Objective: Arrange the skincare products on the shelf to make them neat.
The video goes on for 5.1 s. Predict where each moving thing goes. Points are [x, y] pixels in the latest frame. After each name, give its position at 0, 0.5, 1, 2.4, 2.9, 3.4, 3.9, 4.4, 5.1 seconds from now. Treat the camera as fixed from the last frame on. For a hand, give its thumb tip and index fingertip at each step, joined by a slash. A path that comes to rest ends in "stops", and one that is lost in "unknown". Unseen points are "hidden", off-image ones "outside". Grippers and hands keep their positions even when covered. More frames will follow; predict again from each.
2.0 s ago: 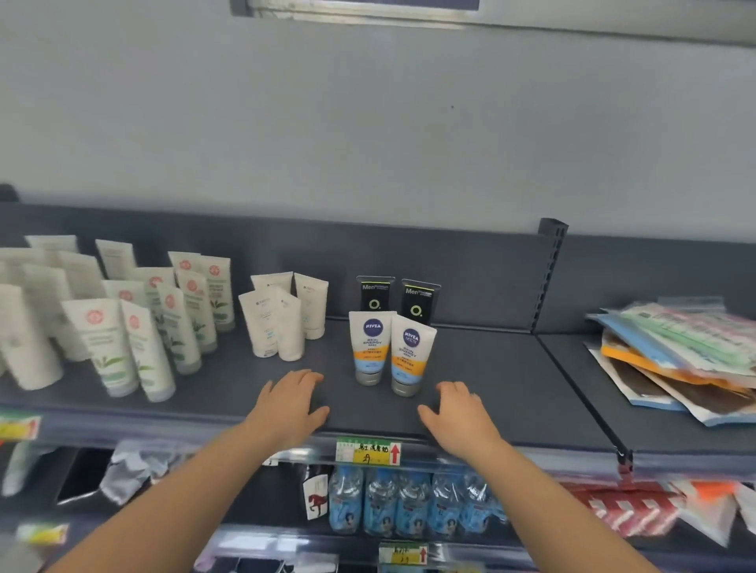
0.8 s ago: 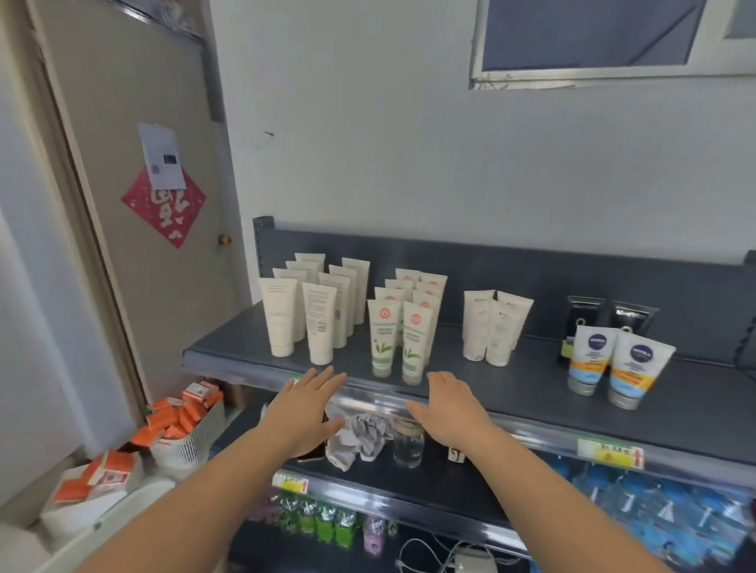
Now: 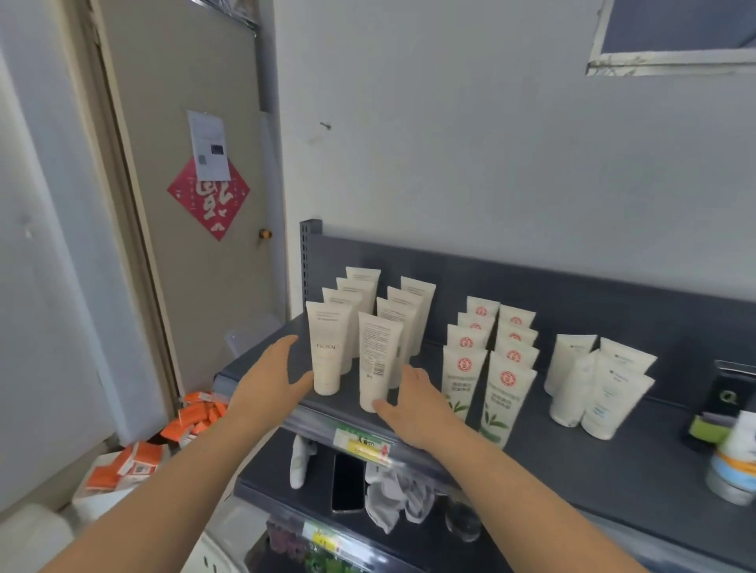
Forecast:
white FLORAL cleanser tube: [327, 346] [327, 349] [335, 351] [327, 355] [327, 356] stops
white FLORAL cleanser tube: [377, 360] [378, 362] [382, 367] [377, 372] stops
left hand: [314, 371]/[293, 333] [328, 375]/[318, 341] [325, 374]/[331, 353] [318, 379]/[326, 354] [317, 382]/[324, 356] [314, 388]/[325, 359] [316, 386]/[326, 358] [316, 386]/[326, 358] [317, 340]/[316, 329]
right hand: [372, 399]/[394, 369] [365, 392]/[386, 365] [366, 394]/[380, 370] [359, 399]/[375, 372] [358, 399]/[375, 371] [355, 407]/[375, 375] [357, 402]/[375, 371] [355, 401]/[375, 369] [405, 376]/[406, 373]

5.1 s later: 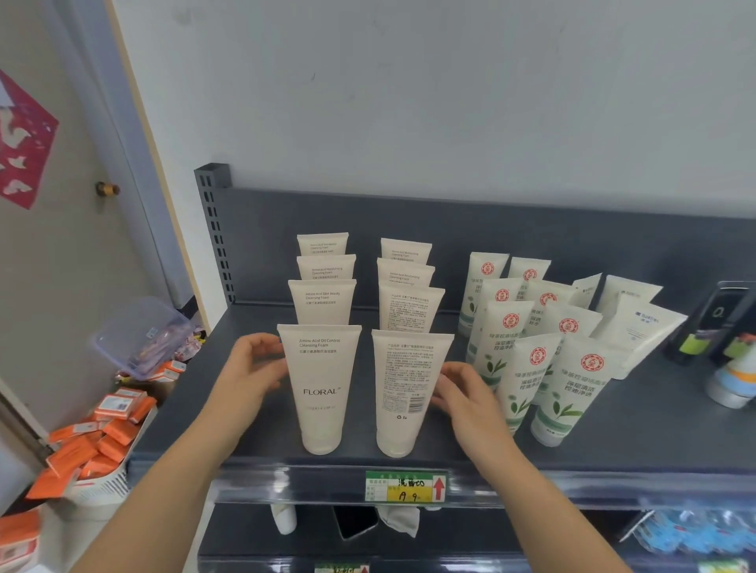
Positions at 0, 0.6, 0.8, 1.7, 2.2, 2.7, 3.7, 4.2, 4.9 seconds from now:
white FLORAL cleanser tube: [406, 392] [406, 392] [406, 392] [406, 392] [406, 392] [406, 392] [411, 393] [420, 399] [413, 392]
white FLORAL cleanser tube: [410, 308] [411, 310] [411, 312] hidden hidden [408, 317] [392, 337] stops
left hand: [293, 357]/[285, 340] [311, 368]/[301, 372] [313, 374]/[324, 364] [302, 338]/[309, 305] unknown
right hand: [432, 375]/[429, 370] [404, 377]/[407, 350] [405, 386]/[408, 352] unknown

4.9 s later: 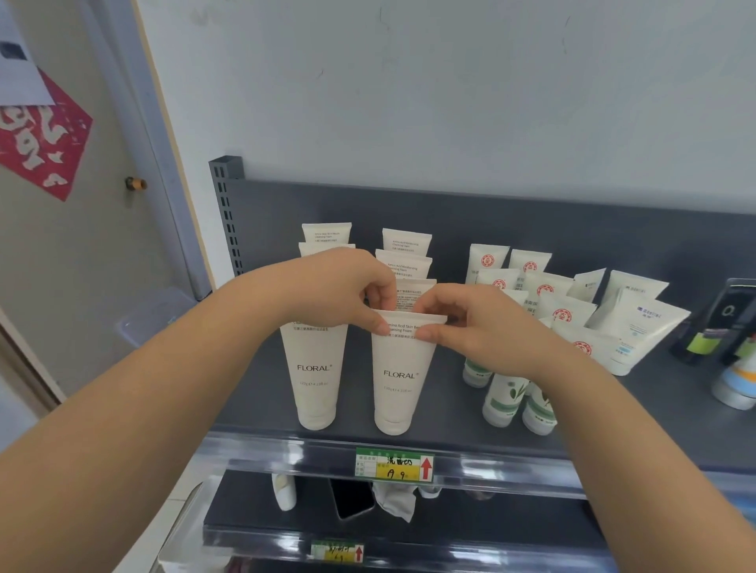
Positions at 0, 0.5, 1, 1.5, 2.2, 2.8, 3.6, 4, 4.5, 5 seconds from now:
white FLORAL cleanser tube: [321, 248] [321, 248] [321, 248] [321, 248] [321, 248] [321, 248] [326, 257] stops
left hand: [394, 328]/[393, 315] [388, 284]/[388, 275] [390, 288]/[398, 282] [389, 287]/[405, 277] [391, 289]/[388, 284] [325, 286]/[333, 276] [325, 258]/[329, 252] [325, 261]/[332, 260] [324, 262]/[333, 260] [313, 222]/[316, 205]
right hand: [413, 328]/[408, 315] [412, 257]/[410, 253] [408, 273]/[400, 289] [404, 283]/[397, 287] [415, 301]/[411, 289] [401, 285]/[398, 283] [402, 263]/[402, 260] [405, 263]/[402, 259] [406, 261]/[401, 258] [420, 228]/[416, 219]

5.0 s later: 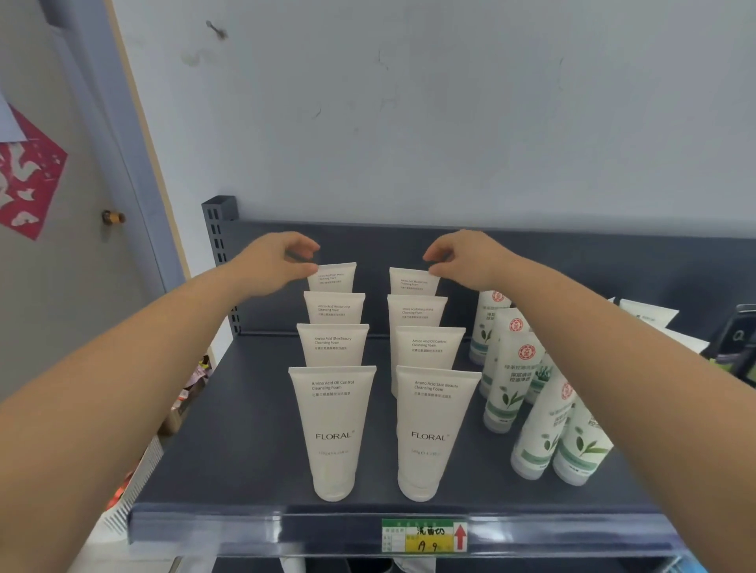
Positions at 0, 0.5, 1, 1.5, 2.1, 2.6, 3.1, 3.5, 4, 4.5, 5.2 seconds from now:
green tea cleanser tube with red logo: [545, 423] [545, 423] [545, 423] [545, 423] [545, 423] [545, 423] [549, 420] [528, 420] [522, 426] stops
green tea cleanser tube with red logo: [584, 443] [584, 443] [584, 443] [584, 443] [584, 443] [584, 443] [599, 423] [581, 422] [588, 427] [596, 428] [599, 430]
left hand: [318, 265]/[319, 247] [327, 283]/[334, 279] [330, 289]/[339, 284] [332, 290]/[340, 282] [329, 258]/[337, 258] [461, 215]/[463, 220] [631, 360]/[614, 349] [574, 393]/[570, 375] [551, 393]/[555, 375] [559, 380]/[566, 374] [548, 376]/[556, 371]
right hand: [430, 268]/[424, 258] [425, 292]/[420, 284] [424, 292]/[418, 285] [424, 293]/[417, 286] [450, 267]/[443, 259] [544, 271]/[529, 264] [620, 348]/[594, 336] [615, 403]/[610, 381] [627, 396]/[620, 383] [635, 385]/[628, 382] [634, 381]/[627, 384]

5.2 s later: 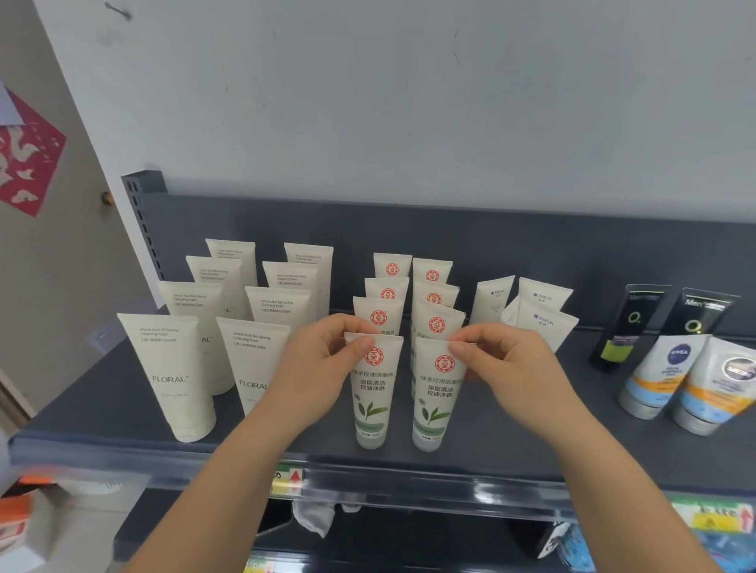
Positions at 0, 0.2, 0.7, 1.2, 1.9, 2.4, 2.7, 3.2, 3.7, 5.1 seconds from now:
left hand: [368, 335]/[377, 331] [369, 340]/[377, 336] [372, 343]/[378, 339] [364, 284]/[379, 267] [380, 309]/[387, 294] [379, 314]/[386, 297] [377, 313]/[387, 298] [383, 271]/[392, 262] [382, 294]/[388, 283] [388, 273]/[395, 261]
right hand: [453, 345]/[444, 347] [451, 345]/[445, 348] [454, 351]/[447, 353] [468, 289]/[462, 284] [444, 317]/[439, 312] [444, 319]/[440, 314] [446, 319]/[441, 317] [441, 276]/[439, 265] [435, 295]/[431, 282] [428, 272]/[425, 261]

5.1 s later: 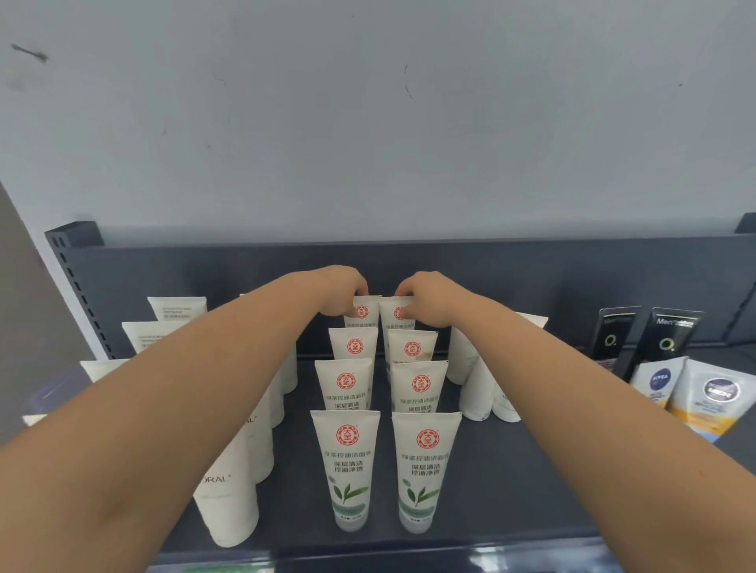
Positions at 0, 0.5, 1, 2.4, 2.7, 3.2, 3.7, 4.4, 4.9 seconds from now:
green tea cleanser tube with red logo: [363, 312] [360, 314] [358, 314] hidden [377, 316] stops
green tea cleanser tube with red logo: [396, 312] [401, 315] [401, 316] hidden [421, 311] stops
short white tube with blue print: [477, 389] [477, 389] [477, 389] [482, 378] [473, 382] [484, 413] [493, 444] [490, 455] [491, 469]
short white tube with blue print: [506, 404] [506, 404] [506, 404] [544, 386] [549, 389] [592, 429] [619, 464] [622, 482] [634, 496]
left hand: [356, 316]/[363, 301] [352, 318]/[358, 309] [352, 321]/[358, 310] [522, 349]/[491, 315] [486, 360]/[473, 346] [490, 386]/[498, 373] [500, 417]/[512, 406] [501, 427]/[500, 409] [504, 443]/[499, 422]
right hand: [399, 312]/[394, 299] [403, 318]/[401, 308] [405, 319]/[402, 309] [529, 363]/[558, 363] [535, 365]/[537, 364] [580, 393]/[563, 387] [604, 423]/[588, 417] [605, 438]/[588, 431] [614, 448]/[596, 442]

